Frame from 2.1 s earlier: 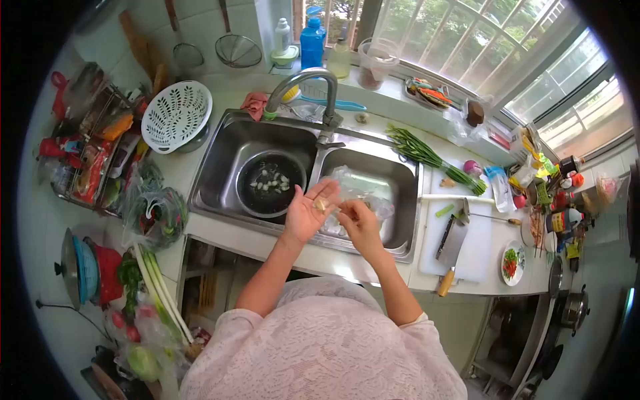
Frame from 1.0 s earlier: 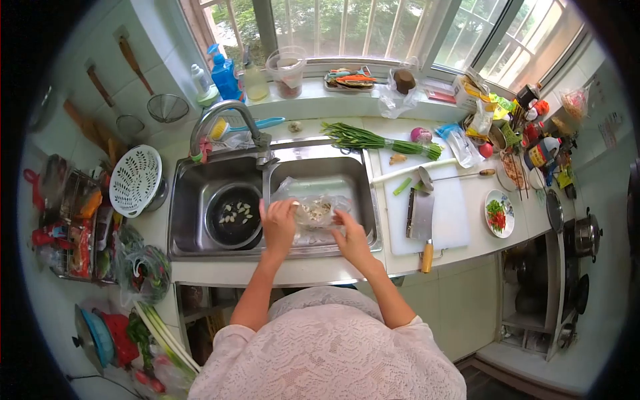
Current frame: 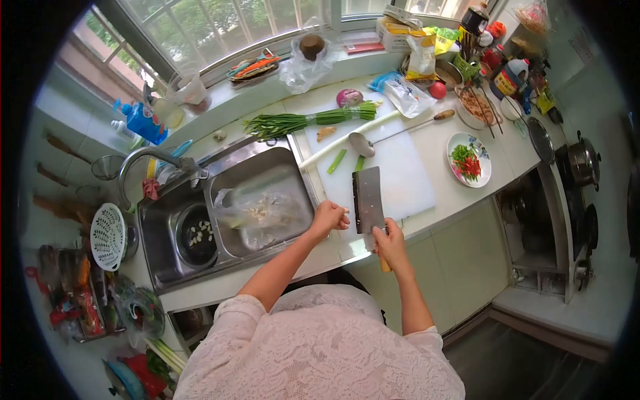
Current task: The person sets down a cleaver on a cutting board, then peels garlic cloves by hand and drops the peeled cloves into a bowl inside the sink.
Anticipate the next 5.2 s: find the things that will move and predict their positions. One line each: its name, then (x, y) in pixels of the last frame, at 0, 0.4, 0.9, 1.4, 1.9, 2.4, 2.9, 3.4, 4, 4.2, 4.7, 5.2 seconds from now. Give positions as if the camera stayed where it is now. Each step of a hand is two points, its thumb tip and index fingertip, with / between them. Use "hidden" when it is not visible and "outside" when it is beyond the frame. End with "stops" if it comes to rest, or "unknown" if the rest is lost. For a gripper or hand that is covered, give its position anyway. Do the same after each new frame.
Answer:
cleaver with wooden handle: (371, 208) (364, 212) (364, 210) (359, 204) (357, 202) (379, 202) (351, 207) stops
single garlic clove: hidden hidden hidden hidden hidden (317, 219) (242, 239) (216, 246) (218, 238) (217, 239) (201, 240) (200, 248)
left hand: (347, 210)/(346, 215) (343, 212)/(348, 216) (347, 211)/(347, 218) (349, 210)/(350, 217) (348, 210)/(349, 217) (312, 216)/(312, 221) (241, 238)/(241, 240) (211, 244)/(213, 247) (220, 243)/(226, 233) (214, 239)/(224, 233) (198, 241)/(202, 237) (196, 249)/(201, 244)
right hand: (374, 229)/(376, 227) (372, 237)/(375, 233) (370, 236)/(374, 230) (369, 228)/(373, 229) (367, 228)/(370, 230) (376, 217)/(377, 225) (247, 242)/(252, 241) (223, 244)/(226, 245) (223, 236)/(223, 240) (222, 237)/(223, 241) (242, 217)/(245, 217) (204, 244)/(201, 239)

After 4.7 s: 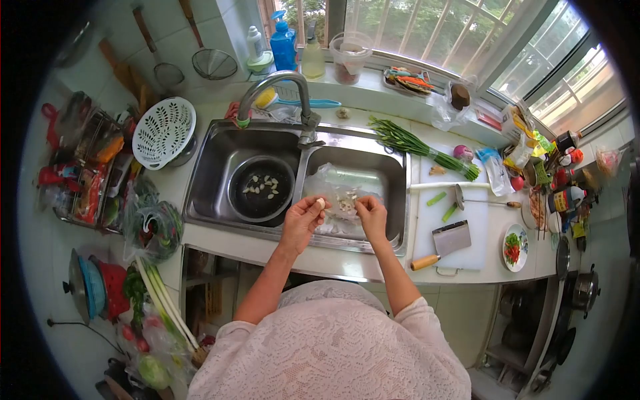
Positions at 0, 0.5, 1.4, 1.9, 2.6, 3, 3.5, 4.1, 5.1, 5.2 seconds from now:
single garlic clove: (321, 203) (328, 211) (338, 219) (337, 223) (322, 209) (322, 210) (326, 215) (322, 211) (326, 213) (327, 214)
left hand: (319, 202)/(324, 200) (321, 210)/(327, 208) (332, 213)/(339, 217) (332, 216)/(339, 222) (315, 204)/(325, 207) (312, 207)/(324, 205) (320, 210)/(331, 208) (317, 207)/(328, 207) (324, 210)/(327, 211) (325, 212)/(327, 211)
right hand: (357, 203)/(357, 204) (337, 211)/(340, 205) (345, 221)/(349, 217) (346, 224)/(349, 220) (344, 226)/(345, 227) (357, 198)/(359, 195) (335, 212)/(338, 209) stops

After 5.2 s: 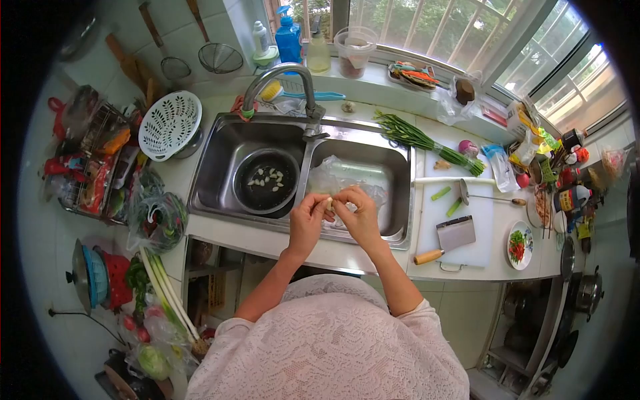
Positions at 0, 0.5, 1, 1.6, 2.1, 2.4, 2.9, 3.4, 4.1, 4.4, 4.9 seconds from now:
single garlic clove: (329, 203) (330, 200) (311, 187) (326, 192) (324, 197) (325, 201) (323, 199) (325, 196) (324, 204) (321, 202) hidden
left hand: (327, 201)/(330, 200) (329, 202)/(333, 198) (310, 189)/(316, 181) (325, 190)/(329, 186) (324, 194)/(331, 195) (321, 200)/(331, 190) (320, 201)/(326, 192) (318, 197)/(326, 189) (317, 200)/(318, 198) (291, 206)/(286, 196) (276, 207)/(277, 200)
right hand: (336, 204)/(338, 201) (338, 199)/(340, 199) (357, 186)/(358, 185) (333, 198)/(334, 195) (343, 196)/(345, 194) (358, 188)/(359, 186) (340, 197)/(341, 191) (335, 206)/(336, 203) (321, 210)/(322, 203) (318, 205)/(318, 201) (283, 199)/(285, 187)

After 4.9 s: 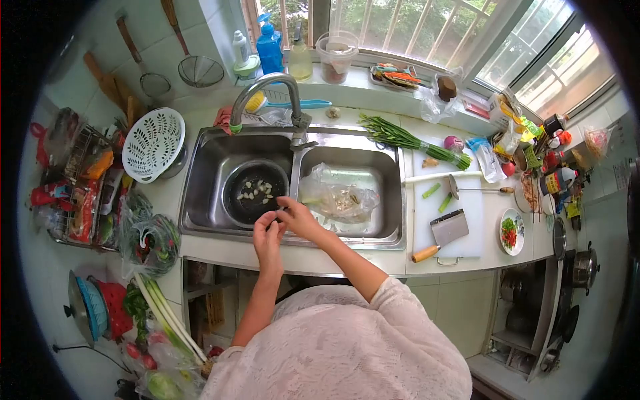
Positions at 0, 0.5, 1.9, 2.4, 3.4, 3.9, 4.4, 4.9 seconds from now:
garlic bulb: (333, 112) (333, 112) (337, 121) (344, 174) (355, 189) (361, 198) (347, 194) (341, 140)
cluster of garlic cloves: hidden hidden hidden hidden hidden hidden (381, 193) (373, 208)
left hand: (274, 222)/(273, 215) (342, 216)/(342, 208) (313, 183)/(315, 181) (337, 173)/(344, 172) (359, 200)/(358, 204) (344, 195)/(353, 204) (335, 186)/(353, 194) (338, 129)/(344, 136)
right hand: (278, 213)/(278, 200) (359, 215)/(359, 207) (336, 127)/(340, 117) (349, 185)/(349, 167) (365, 199)/(362, 202) (384, 187)/(367, 193) (393, 186)/(379, 185) (376, 202)/(368, 202)

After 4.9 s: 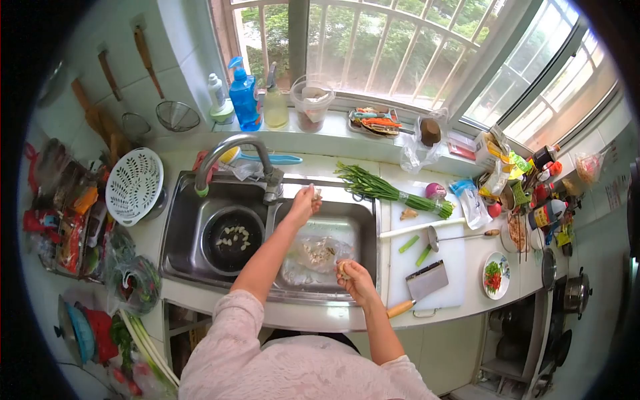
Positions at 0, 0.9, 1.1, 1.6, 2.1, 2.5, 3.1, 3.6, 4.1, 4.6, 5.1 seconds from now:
garlic bulb: (315, 194) (331, 160) stops
cluster of garlic cloves: (343, 270) (313, 254) (307, 251) (309, 251) (297, 262) (295, 268) (305, 273) (310, 274) (311, 272) (315, 276) (313, 277)
clear plastic bag with garlic peels: (318, 254) (318, 254) (318, 254) (313, 247) (314, 265) (314, 268) (318, 261) stops
left hand: (311, 184)/(318, 191) (319, 259)/(319, 247) (316, 254)/(314, 246) (310, 252)/(313, 251) (300, 261)/(302, 260) (298, 267)/(301, 267) (305, 271)/(308, 271) (309, 271)/(314, 275) (305, 267)/(306, 270) (316, 273)/(319, 270) (311, 271)/(315, 271)
right hand: (346, 264)/(339, 263) (321, 247)/(314, 251) (313, 245)/(310, 250) (316, 270)/(316, 267) (319, 288)/(322, 281) (328, 280)/(331, 267) (317, 277)/(318, 269) (312, 275)/(317, 273) (317, 269)/(316, 271) (322, 269)/(317, 274) (321, 279)/(318, 278)

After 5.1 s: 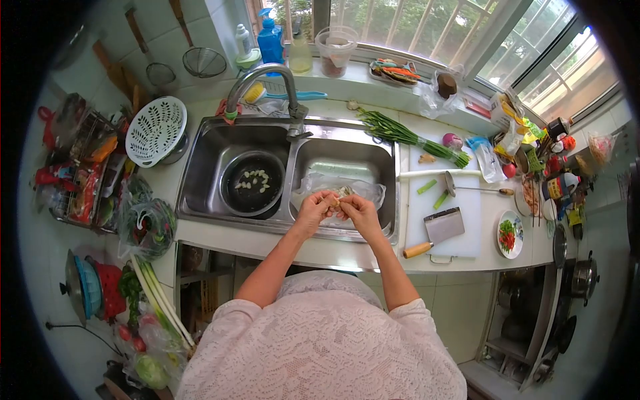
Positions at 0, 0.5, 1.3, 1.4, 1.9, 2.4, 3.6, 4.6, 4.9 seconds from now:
cluster of garlic cloves: (334, 202) (334, 203) (327, 203) (327, 202) (330, 198) (325, 201) (320, 197) (326, 197) (331, 196)
left hand: (333, 195)/(337, 197) (332, 195)/(336, 198) (326, 194)/(329, 197) (326, 193)/(329, 196) (323, 191)/(327, 188) (316, 193)/(324, 195) (318, 195)/(324, 203) (324, 194)/(328, 201) (325, 195)/(325, 191)
right hand: (342, 204)/(339, 203) (340, 203)/(337, 204) (332, 205)/(329, 205) (331, 205)/(328, 205) (336, 200)/(332, 200) (334, 202)/(331, 203) (327, 197)/(329, 196) (328, 200)/(327, 200) (338, 195)/(335, 198)

